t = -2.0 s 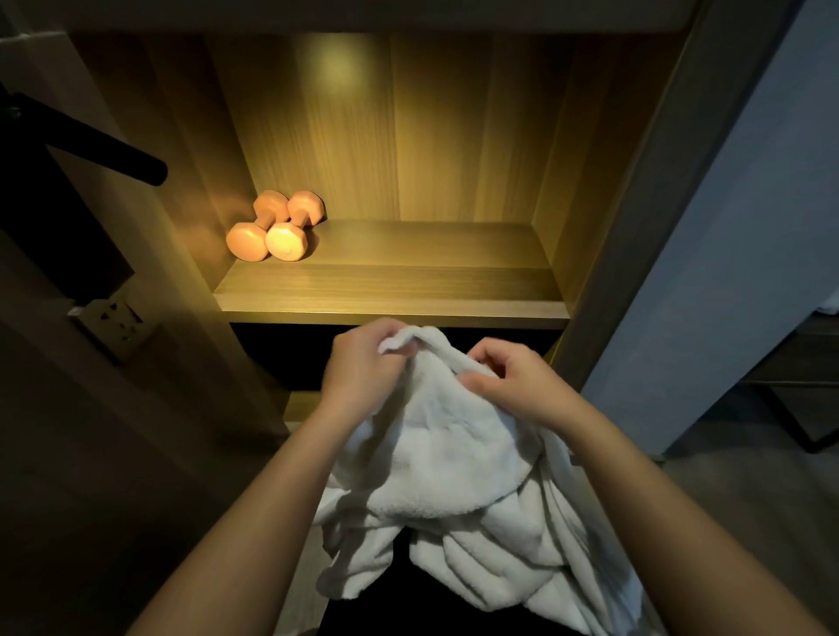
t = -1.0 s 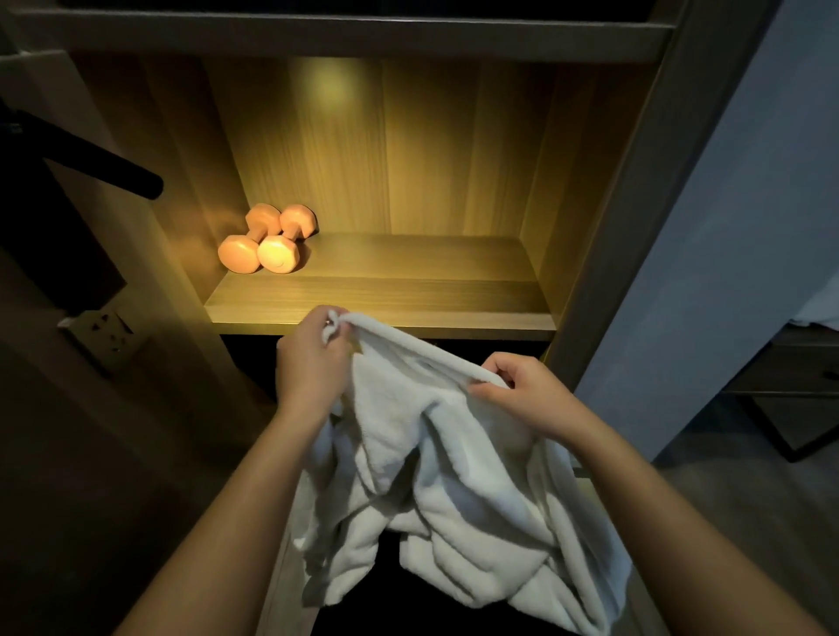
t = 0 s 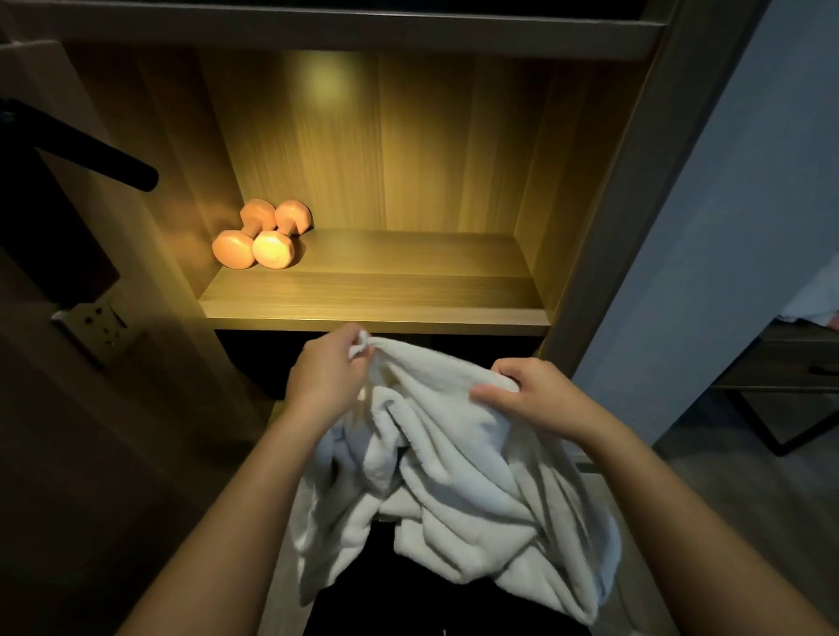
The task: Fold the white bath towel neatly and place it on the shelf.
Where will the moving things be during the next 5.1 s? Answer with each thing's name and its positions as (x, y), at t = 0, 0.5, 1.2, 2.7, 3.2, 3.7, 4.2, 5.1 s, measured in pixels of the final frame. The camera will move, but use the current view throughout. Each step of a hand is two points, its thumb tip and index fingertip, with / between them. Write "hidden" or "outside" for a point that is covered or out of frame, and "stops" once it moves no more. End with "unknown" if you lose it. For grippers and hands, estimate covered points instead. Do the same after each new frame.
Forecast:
white bath towel: (452, 479) (447, 459) (409, 402) (451, 420) (423, 404) (437, 432) (462, 437) (403, 387)
left hand: (368, 342)/(367, 354) (450, 373)/(465, 346) (357, 289)/(358, 305) (453, 320)/(466, 294) (383, 271)/(377, 297) (433, 319)/(434, 288) (471, 346)/(475, 328) (409, 248)/(393, 272)
right hand: (469, 387)/(489, 399) (463, 361)/(447, 375) (510, 363)/(497, 354) (464, 294)/(456, 306) (513, 327)/(500, 321) (513, 309)/(480, 309) (479, 310)/(468, 314) (481, 278)/(451, 273)

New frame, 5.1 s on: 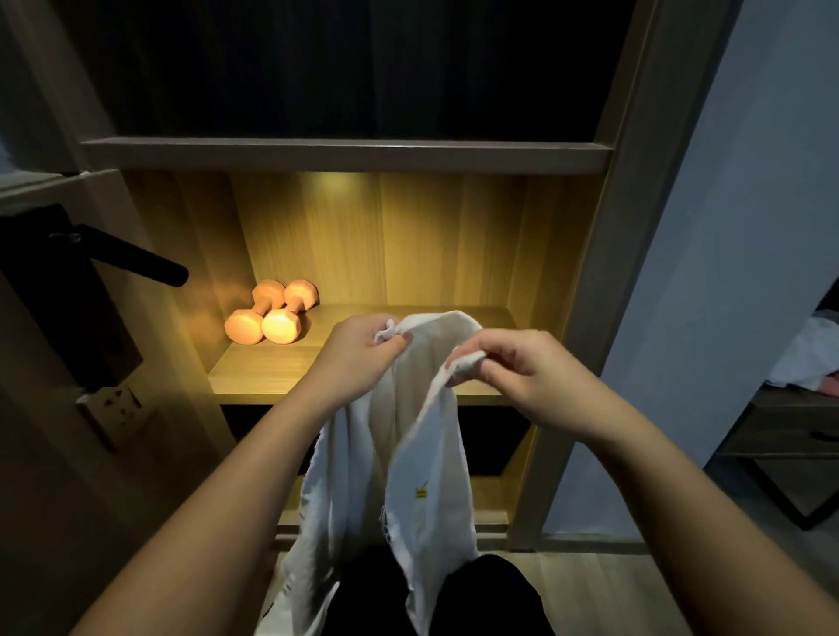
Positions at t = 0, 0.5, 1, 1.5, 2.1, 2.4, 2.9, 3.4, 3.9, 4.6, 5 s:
white bath towel: (400, 466) (401, 465) (443, 421) (446, 439) (440, 448) (449, 452) (445, 423) (480, 372) (444, 364) (472, 579) outside
left hand: (405, 333)/(391, 356) (368, 256)/(357, 284) (436, 253)/(444, 260) (436, 293)/(438, 277) (435, 310)/(444, 293) (447, 344)/(453, 328) (449, 325)/(451, 316) (422, 310)/(413, 304) (380, 193)/(371, 216) (436, 449)/(444, 458) (413, 544)/(386, 564)
right hand: (468, 364)/(441, 360) (494, 275)/(489, 292) (442, 254)/(440, 263) (438, 281)/(439, 287) (439, 310)/(443, 315) (448, 310)/(454, 310) (460, 249)/(459, 261) (574, 99)/(567, 125) (667, 47)/(656, 80) (557, 384)/(544, 402) (552, 488)/(563, 502)

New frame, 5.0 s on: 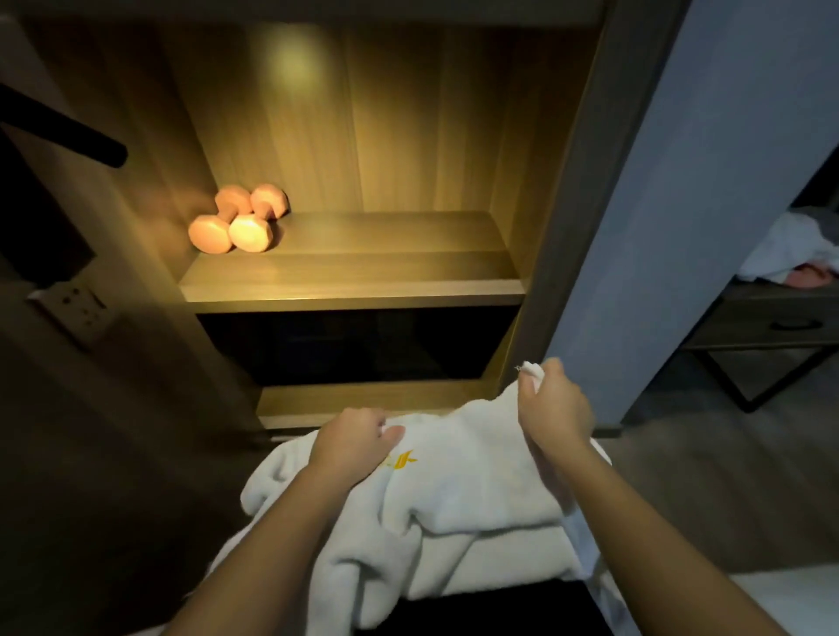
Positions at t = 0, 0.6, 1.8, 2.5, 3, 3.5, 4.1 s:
white bath towel: (433, 505) (416, 523) (415, 516) (409, 515) (408, 515) (408, 514) (399, 510)
left hand: (397, 423)/(373, 441) (390, 452)/(385, 454) (390, 455)/(384, 444) (317, 466)/(283, 486) (321, 485)/(280, 479) (321, 482)/(292, 488) (239, 496)/(245, 489)
right hand: (528, 369)/(538, 381) (404, 462)/(389, 439) (410, 449)/(403, 449) (413, 447)/(409, 453) (412, 446)/(407, 449) (412, 447)/(406, 448) (417, 444)/(413, 452)

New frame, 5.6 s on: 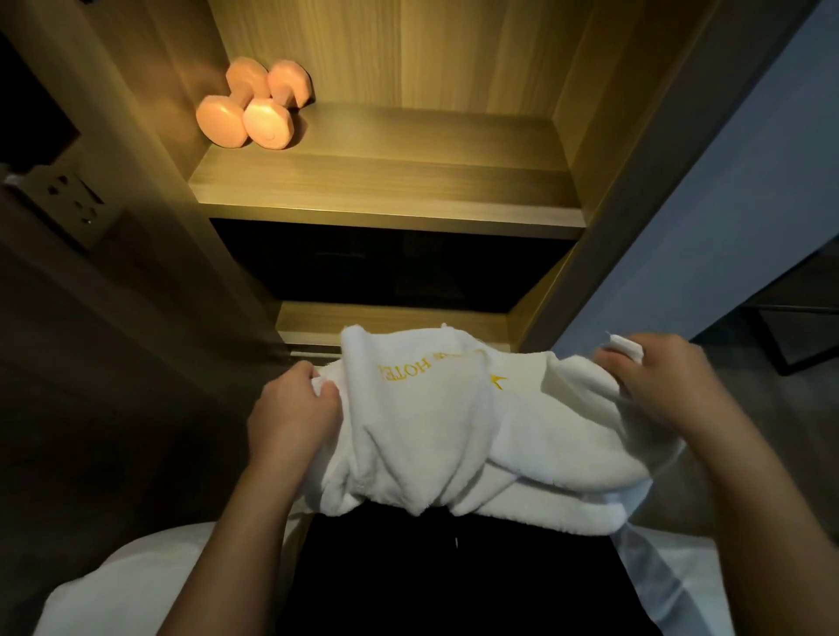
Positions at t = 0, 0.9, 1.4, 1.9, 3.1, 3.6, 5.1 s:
white bath towel: (472, 439) (444, 445) (434, 451) (432, 451) (444, 434) (451, 439) (447, 454)
left hand: (323, 377)/(322, 382) (410, 367)/(397, 384) (382, 384)/(383, 375) (327, 392)/(331, 430) (381, 360)/(405, 358) (393, 365)/(399, 392) (413, 373)/(395, 411)
right hand: (595, 348)/(601, 372) (442, 355)/(446, 362) (411, 401)/(419, 399) (408, 427)/(405, 408) (466, 426)/(439, 423) (461, 412)/(440, 410) (431, 418)/(452, 432)

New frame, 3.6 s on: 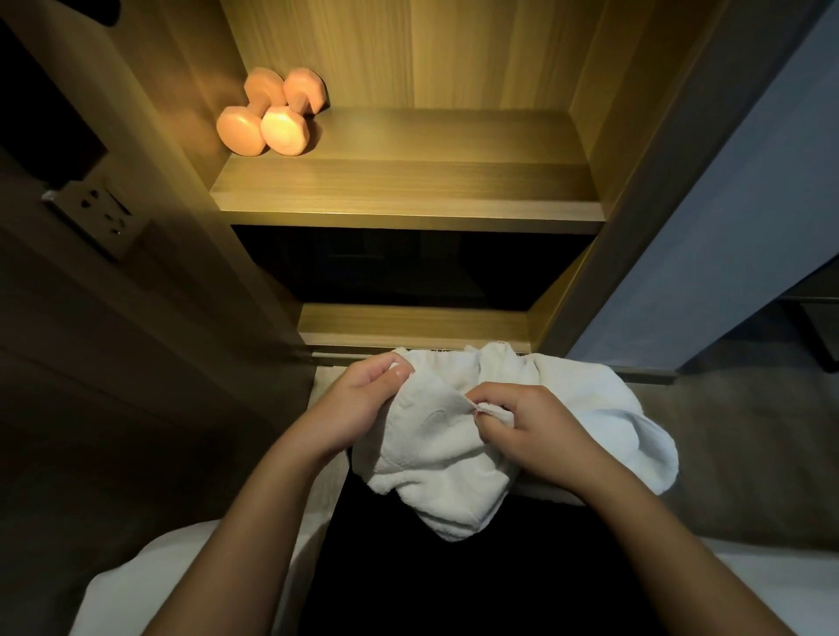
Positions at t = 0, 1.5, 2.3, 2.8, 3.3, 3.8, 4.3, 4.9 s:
white bath towel: (465, 439) (462, 454) (488, 412) (436, 261) (449, 282) (429, 272) (440, 232) (437, 292)
left hand: (407, 365)/(413, 392) (427, 373)/(409, 411) (305, 255)/(324, 262) (43, 80)/(66, 103) (20, 78)/(43, 115) (32, 56)/(48, 78) outside outside
right hand: (475, 412)/(454, 410) (445, 417)/(467, 432) (612, 307)/(606, 314) outside/(825, 124) (801, 131)/(791, 146) (815, 74)/(802, 81) outside outside

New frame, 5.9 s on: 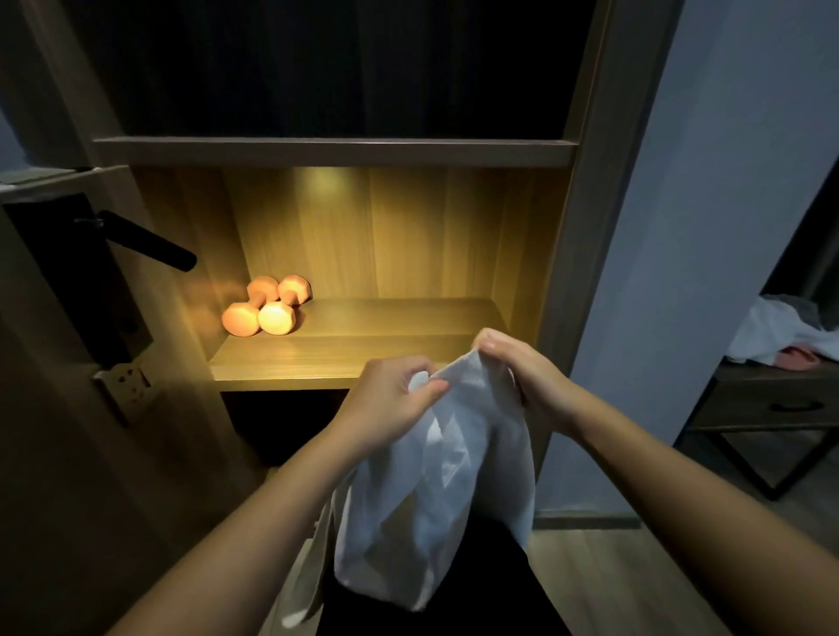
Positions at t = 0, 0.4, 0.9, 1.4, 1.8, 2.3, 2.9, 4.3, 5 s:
white bath towel: (433, 485) (443, 518) (457, 534) (454, 532) (436, 514) (407, 453) (401, 428) (400, 443) (404, 442)
left hand: (447, 382)/(438, 395) (478, 459)/(456, 444) (480, 475)/(467, 465) (482, 459)/(467, 456) (456, 424)/(459, 427) (376, 348)/(382, 357) (337, 310)/(342, 320) (340, 322)/(343, 336) (341, 322)/(346, 334)
right hand: (474, 339)/(474, 367) (478, 414)/(485, 414) (497, 456)/(500, 448) (489, 432)/(483, 426) (466, 425)/(460, 418) (509, 528)/(511, 521) (560, 519)/(551, 519) outside outside

